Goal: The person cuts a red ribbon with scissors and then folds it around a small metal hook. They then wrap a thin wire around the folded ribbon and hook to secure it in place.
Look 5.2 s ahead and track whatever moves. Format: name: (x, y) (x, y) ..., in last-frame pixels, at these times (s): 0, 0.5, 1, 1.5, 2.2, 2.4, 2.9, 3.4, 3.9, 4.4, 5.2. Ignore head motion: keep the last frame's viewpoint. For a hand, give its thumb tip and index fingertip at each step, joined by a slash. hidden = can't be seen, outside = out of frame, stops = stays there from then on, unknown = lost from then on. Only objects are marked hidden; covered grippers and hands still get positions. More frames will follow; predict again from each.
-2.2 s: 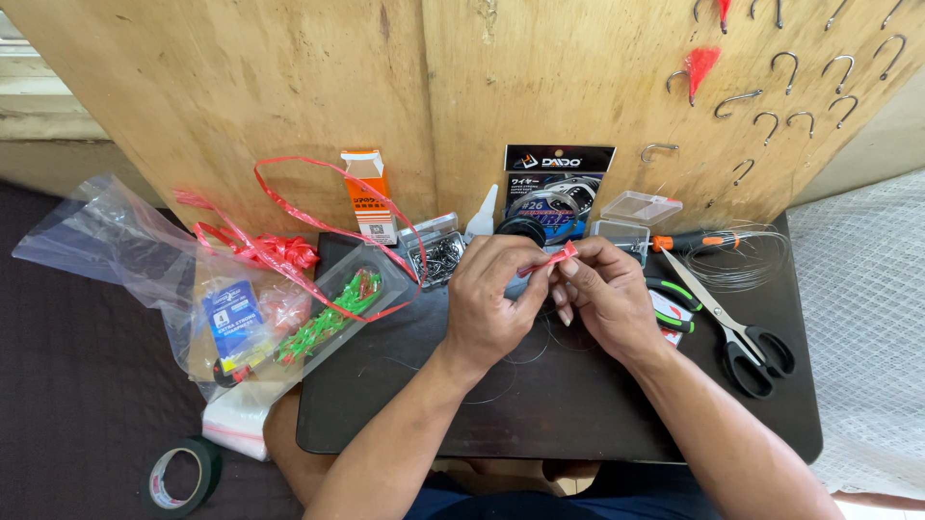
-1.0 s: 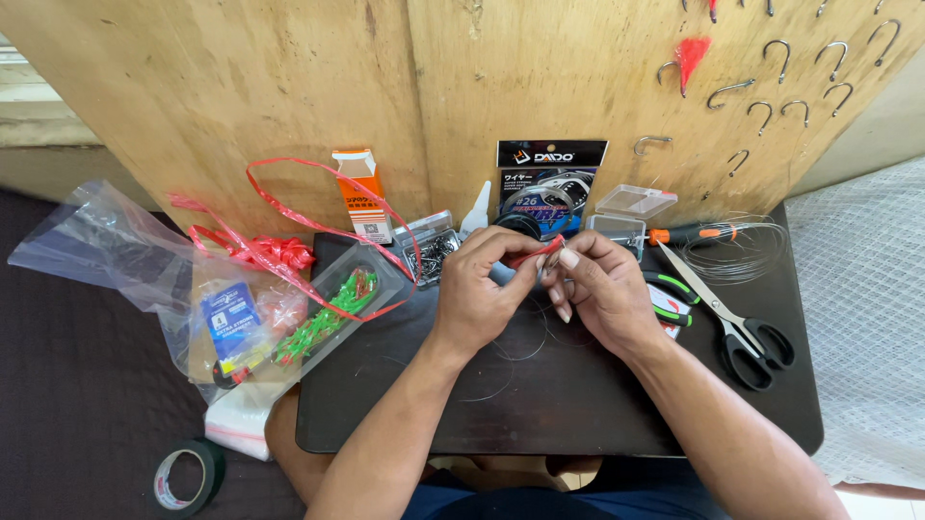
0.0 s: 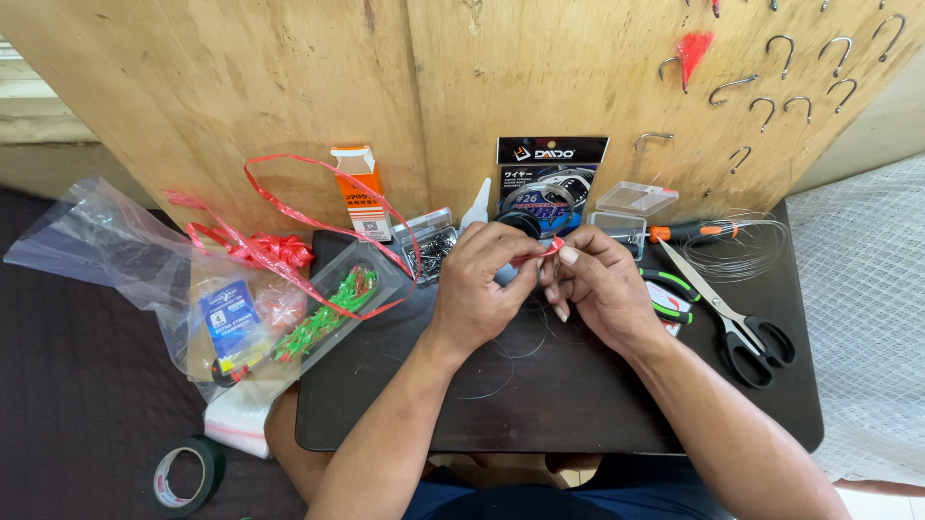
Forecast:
small hook with folded red ribbon: (549, 248) (549, 244) (549, 247) (550, 248) (551, 251) (550, 254) (542, 254) (539, 247) (536, 251) (536, 259) (530, 262)
right hand: (565, 250)/(556, 257) (562, 244)/(559, 254) (565, 245)/(560, 254) (565, 248)/(558, 257) (560, 252)/(560, 265) (561, 255)/(560, 268) (552, 272)/(545, 265) (564, 249)/(554, 245) (557, 255)/(550, 246) stops

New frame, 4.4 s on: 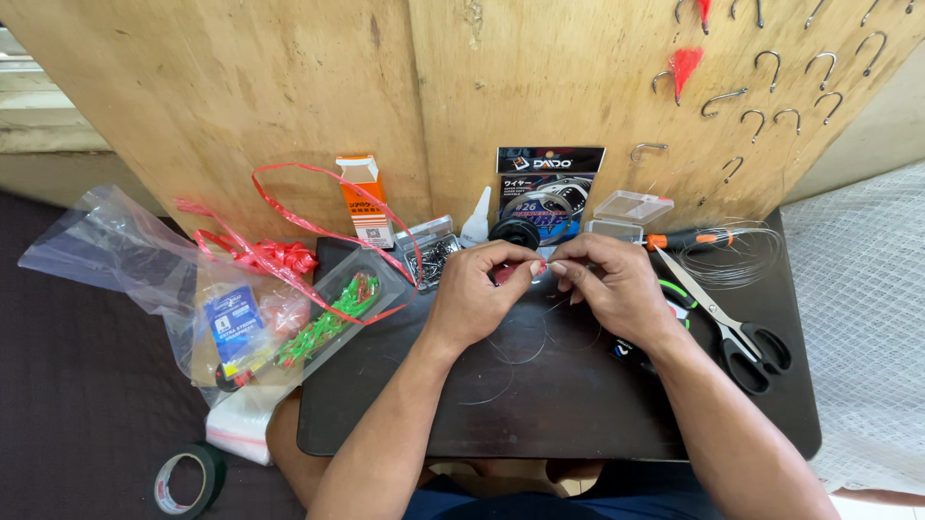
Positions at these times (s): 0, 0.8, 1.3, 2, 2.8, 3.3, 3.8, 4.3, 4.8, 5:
left hand: (536, 261)/(544, 257) (539, 264)/(544, 258) (536, 273)/(541, 257) (543, 280)/(539, 259) (540, 265)/(530, 237) (542, 268)/(537, 246) (537, 266)/(537, 254) (541, 275)/(539, 262) (549, 287)/(547, 264) (553, 289)/(553, 263)

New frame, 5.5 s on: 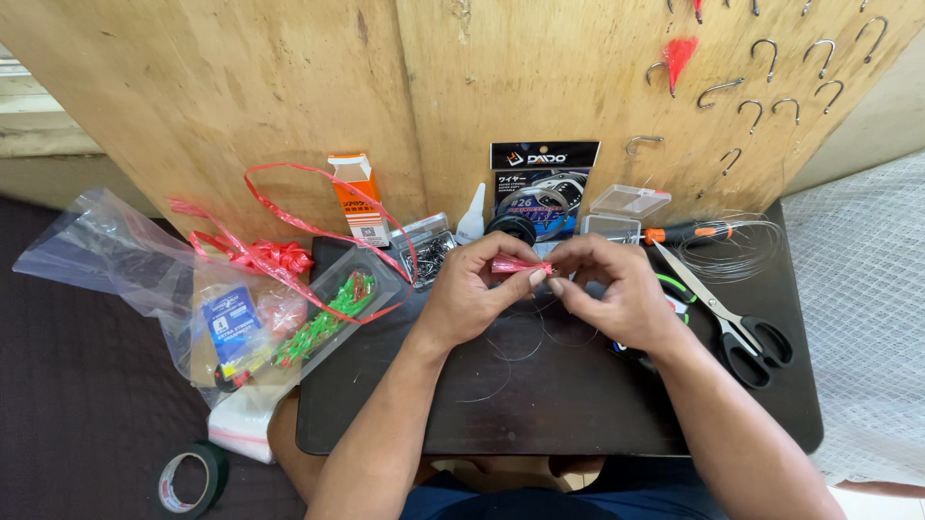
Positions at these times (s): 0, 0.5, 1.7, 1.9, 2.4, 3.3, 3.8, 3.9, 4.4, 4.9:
small hook with folded red ribbon: (526, 267) (530, 272) (543, 276) (546, 274) (541, 275) (534, 276) (539, 262) stops
left hand: (540, 275)/(539, 256) (544, 282)/(543, 261) (540, 276)/(548, 274) (540, 276)/(548, 276) (540, 277)/(548, 277) (516, 276)/(524, 276) (534, 273)/(536, 263) (537, 274)/(537, 261) (528, 265)/(521, 264) (538, 272)/(542, 264)
right hand: (551, 281)/(548, 256) (552, 281)/(550, 264) (550, 280)/(552, 274) (550, 277)/(551, 276) (549, 276)/(550, 275) (553, 277)/(555, 275) (562, 262)/(568, 257) (563, 263)/(569, 256) (567, 262)/(574, 256) (560, 272)/(564, 264)

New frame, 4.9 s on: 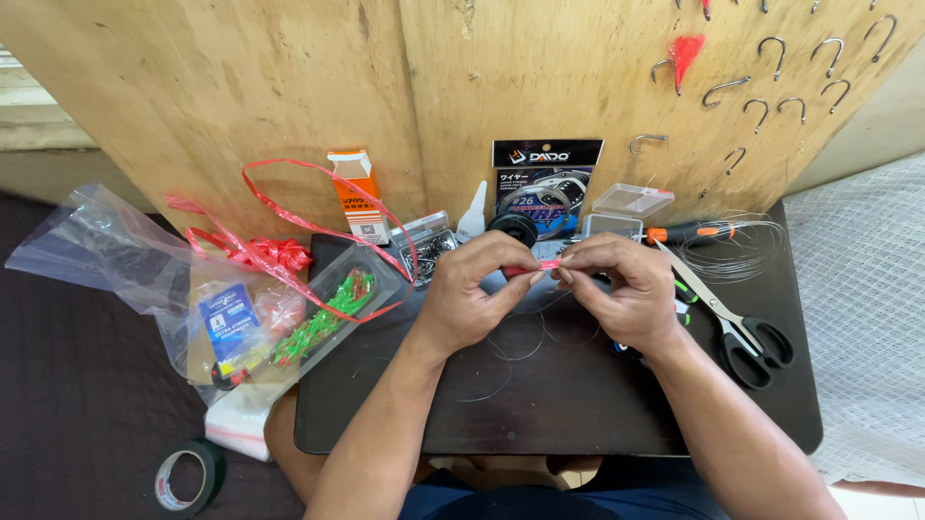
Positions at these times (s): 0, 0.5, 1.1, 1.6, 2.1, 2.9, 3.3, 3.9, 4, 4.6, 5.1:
small hook with folded red ribbon: (542, 266) (541, 270) (547, 264) (541, 262) (542, 261) (547, 265) (550, 272) (544, 279) (543, 279) (531, 285) (518, 270)
left hand: (541, 272)/(546, 264) (529, 270)/(529, 241) (539, 268)/(549, 264) (539, 265)/(540, 263) (538, 262)/(539, 260) (540, 267)/(544, 262) (545, 273)/(547, 263) (550, 280)/(555, 274) (553, 282)/(556, 275) (550, 288)/(543, 279) (546, 274)/(536, 261)
right hand: (563, 272)/(567, 263) (554, 275)/(557, 274) (556, 271)/(559, 264) (556, 268)/(562, 260) (549, 267)/(548, 254) (551, 275)/(554, 257) (553, 284)/(558, 265) (552, 289)/(560, 284) (550, 288)/(559, 282) (554, 284)/(555, 299) (548, 288)/(558, 266)

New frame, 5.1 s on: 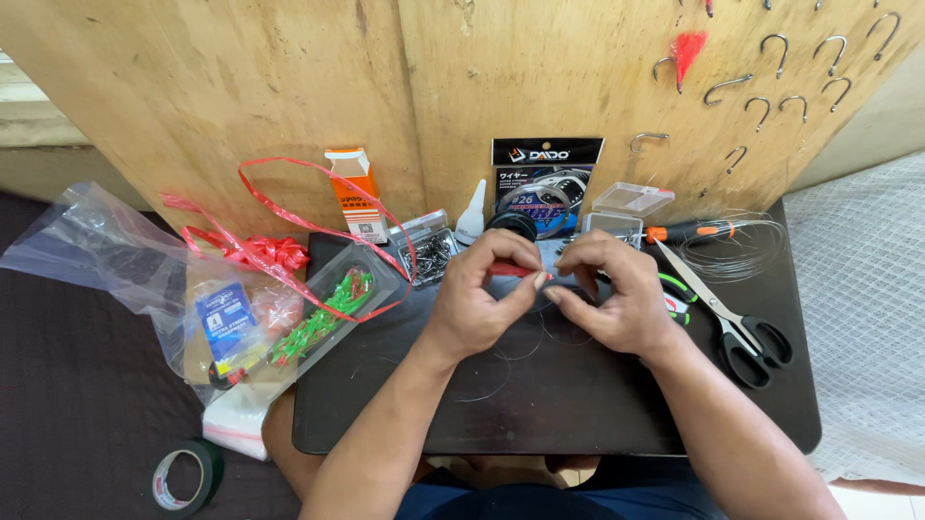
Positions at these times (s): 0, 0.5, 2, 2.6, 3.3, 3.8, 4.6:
small hook with folded red ribbon: (517, 270) hidden (541, 263) (549, 260) (547, 257) (541, 263) (519, 266)
left hand: (546, 274)/(536, 261) (545, 274)/(555, 273) (533, 265)/(507, 271) (535, 269)/(529, 264) (528, 265)/(519, 262) (545, 272)/(526, 258) (538, 263)/(536, 257)
right hand: (548, 288)/(558, 266) (555, 272)/(551, 267) (572, 258)/(573, 257) (571, 254)/(572, 255) (578, 249)/(570, 251) (571, 251)/(568, 250) (559, 255)/(552, 259)

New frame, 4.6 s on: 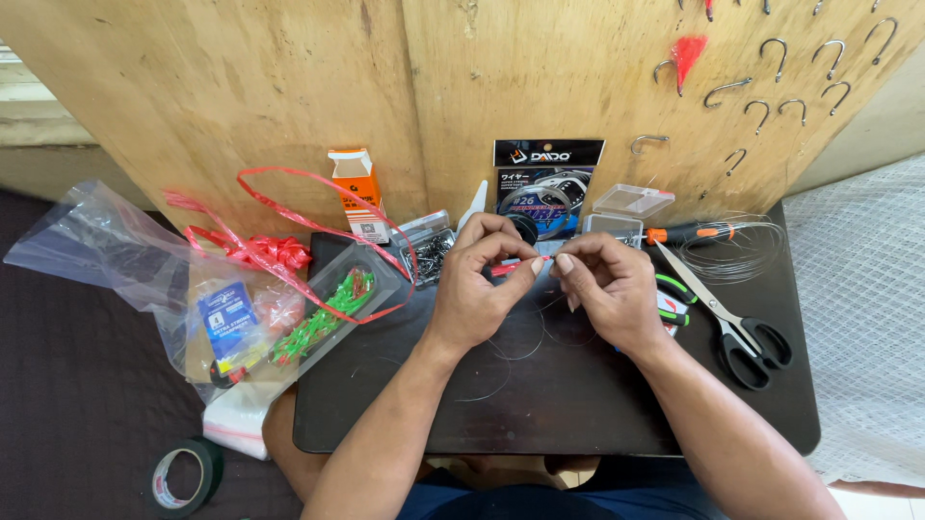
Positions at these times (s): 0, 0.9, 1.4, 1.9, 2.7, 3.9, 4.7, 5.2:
small hook with folded red ribbon: (520, 266) (521, 269) (521, 265) (481, 241) (313, 242) (462, 253) (531, 262) (521, 236)
thin wire strand: (515, 358) (515, 358) (515, 358) (499, 357) hidden (553, 347) (509, 380) (570, 331)
left hand: (540, 263)/(538, 257) (542, 268)/(540, 262) (541, 265)/(538, 261) (496, 242)/(495, 236) (290, 232)/(307, 229) (451, 260)/(460, 253) (525, 264)/(524, 249) (516, 239)/(519, 231)
right hand: (561, 256)/(553, 259) (551, 261)/(552, 259) (553, 263)/(554, 263) (500, 315)/(506, 310) (686, 208)/(687, 205) (641, 273)/(644, 264) (548, 273)/(509, 230) (574, 249)/(572, 239)

